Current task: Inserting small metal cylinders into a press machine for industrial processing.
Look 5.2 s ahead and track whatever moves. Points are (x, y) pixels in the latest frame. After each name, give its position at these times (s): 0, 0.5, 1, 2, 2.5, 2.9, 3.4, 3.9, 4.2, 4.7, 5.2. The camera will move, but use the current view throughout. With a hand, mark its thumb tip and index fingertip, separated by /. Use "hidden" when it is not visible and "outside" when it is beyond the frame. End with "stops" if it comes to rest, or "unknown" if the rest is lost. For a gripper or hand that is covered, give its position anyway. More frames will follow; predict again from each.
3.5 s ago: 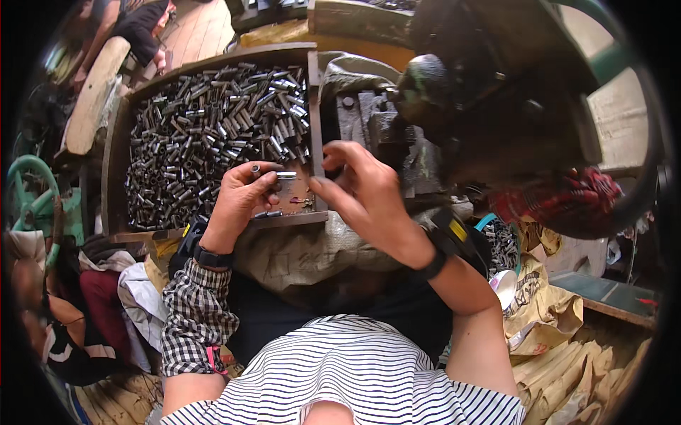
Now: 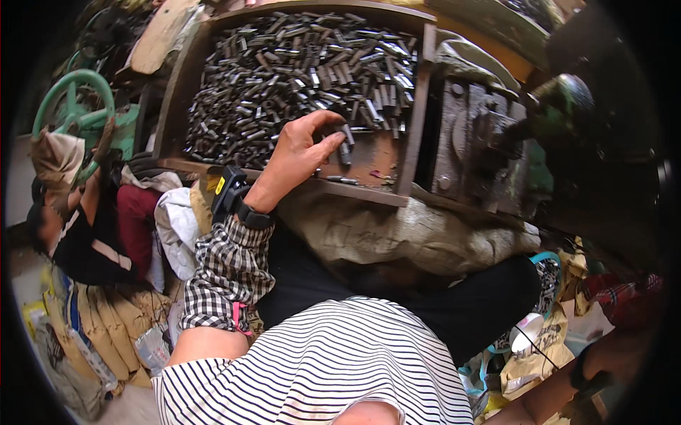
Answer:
small metal cylinder: hidden hidden hidden (394, 151) (390, 150) (386, 146) (390, 156) (337, 111) (327, 116) hidden hidden
left hand: (343, 135)/(345, 122) (322, 143)/(320, 133) (292, 145)/(288, 136) (356, 149)/(355, 137) (364, 140)/(372, 139) (369, 139)/(378, 137) (380, 157)/(384, 153) (332, 120)/(345, 107) (318, 114)/(332, 103) (352, 153)/(348, 145) (371, 148)/(374, 145)

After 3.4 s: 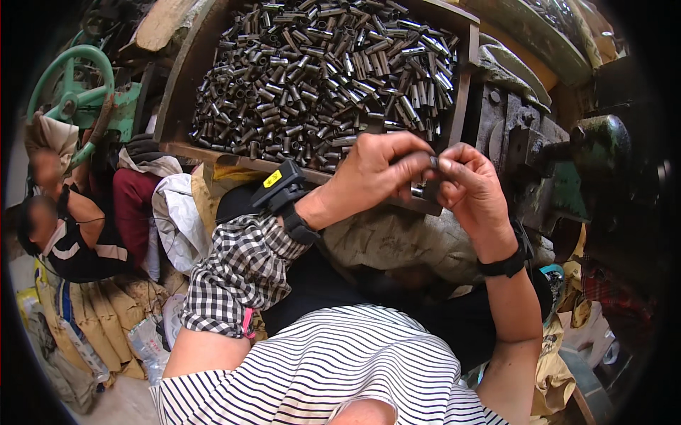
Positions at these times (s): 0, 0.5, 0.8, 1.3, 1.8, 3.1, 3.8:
small metal cylinder: (433, 163) (379, 105) (367, 110) hidden hidden (417, 157) (405, 144)
small metal cylinder: hidden hidden hidden (425, 156) (426, 155) (439, 170) (431, 163)
left hand: (424, 163)/(427, 158) (375, 115)/(387, 102) (358, 106)/(373, 96) (384, 153)/(381, 144) (412, 150)/(414, 147) (431, 170)/(438, 165) (420, 157)/(424, 154)
right hand: (448, 162)/(447, 162) (419, 112)/(425, 110) (414, 108)/(422, 102) (427, 167)/(432, 156) (439, 158)/(436, 155) (453, 164)/(459, 156) (447, 164)/(451, 159)

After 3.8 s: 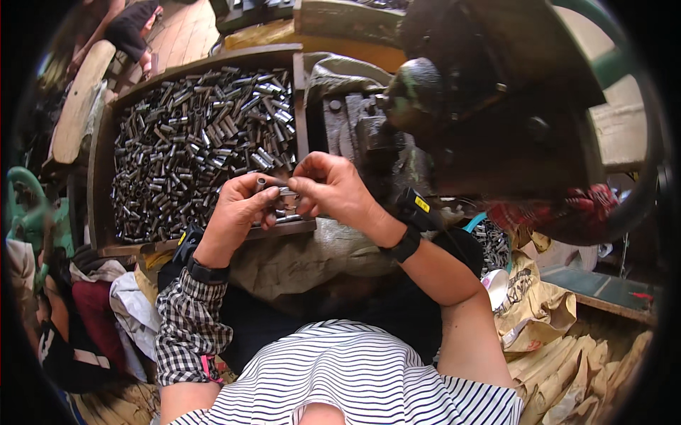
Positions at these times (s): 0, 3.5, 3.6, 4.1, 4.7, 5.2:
press handwheel with red plaid cloth: (615, 133) hidden hidden (474, 217) stops
left hand: (275, 190)/(281, 185) (255, 177)/(253, 163) (242, 197)/(240, 181) (250, 193)/(253, 189) (271, 184)/(272, 181) (271, 174)/(276, 173)

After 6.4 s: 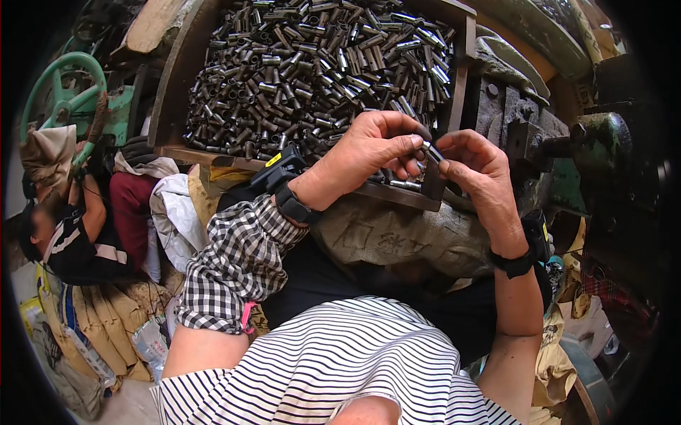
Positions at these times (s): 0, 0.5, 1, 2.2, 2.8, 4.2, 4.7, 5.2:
small metal cylinder: (433, 153) (451, 150) (437, 145) (378, 108) hidden (374, 222) (397, 251) (440, 276)
small metal cylinder: hidden hidden hidden hidden (413, 152) (413, 239) (429, 269) (457, 289)
left hand: (418, 138)/(425, 137) (420, 138)/(427, 137) (421, 135)/(426, 137) (377, 123)/(385, 112) (381, 149)/(382, 145) (396, 230)/(402, 226) (422, 266)/(418, 261) (454, 287)/(447, 281)
right hand: (445, 163)/(439, 147) (459, 144)/(453, 134) (460, 143)/(456, 142) (425, 155)/(425, 154) (419, 161)/(426, 151) (435, 242)/(433, 236) (443, 270)/(446, 267) (465, 293)/(464, 288)

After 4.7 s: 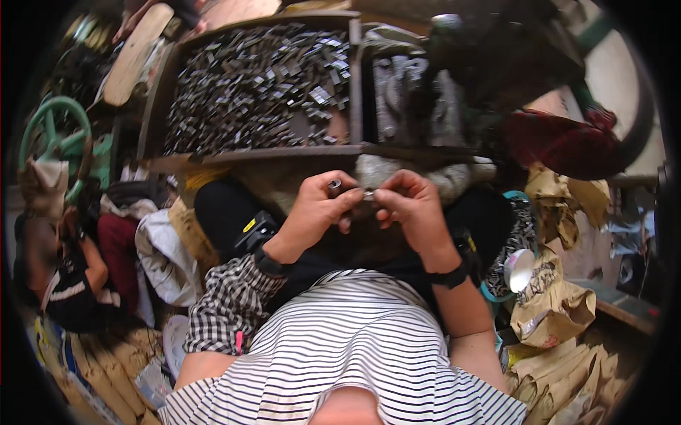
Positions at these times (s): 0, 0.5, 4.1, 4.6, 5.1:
press handwheel with red plaid cloth: (596, 96) (596, 96) hidden (594, 143) (588, 95)
small metal cylinder: (335, 187) (379, 195) hidden hidden hidden
small metal cylinder: (368, 195) (403, 208) (397, 94) hidden hidden
left hand: (359, 192)/(358, 194) (398, 205)/(391, 205) (394, 92)/(394, 92) (397, 93)/(396, 92) (301, 125)/(301, 115)
right hand: (380, 191)/(383, 191) (411, 208)/(411, 207) unknown

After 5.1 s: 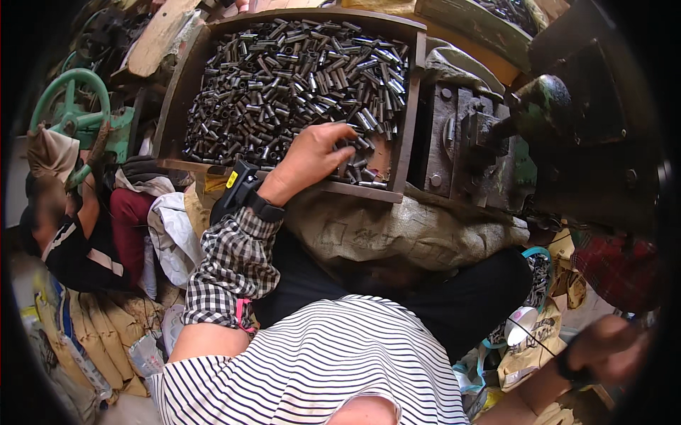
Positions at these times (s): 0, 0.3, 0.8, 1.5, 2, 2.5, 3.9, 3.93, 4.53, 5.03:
small metal cylinder: hidden hidden hidden (368, 147) (363, 152) (394, 151) (392, 150) (392, 150) (393, 155) (380, 164)
left hand: (350, 147)/(352, 135) (361, 165)/(344, 156) (344, 157)/(340, 149) (360, 136)/(359, 134) (356, 141)/(353, 137) (365, 134)/(363, 134) (376, 143)/(382, 144) (375, 143)/(381, 143) (383, 153)/(384, 150) (380, 165)/(385, 147)

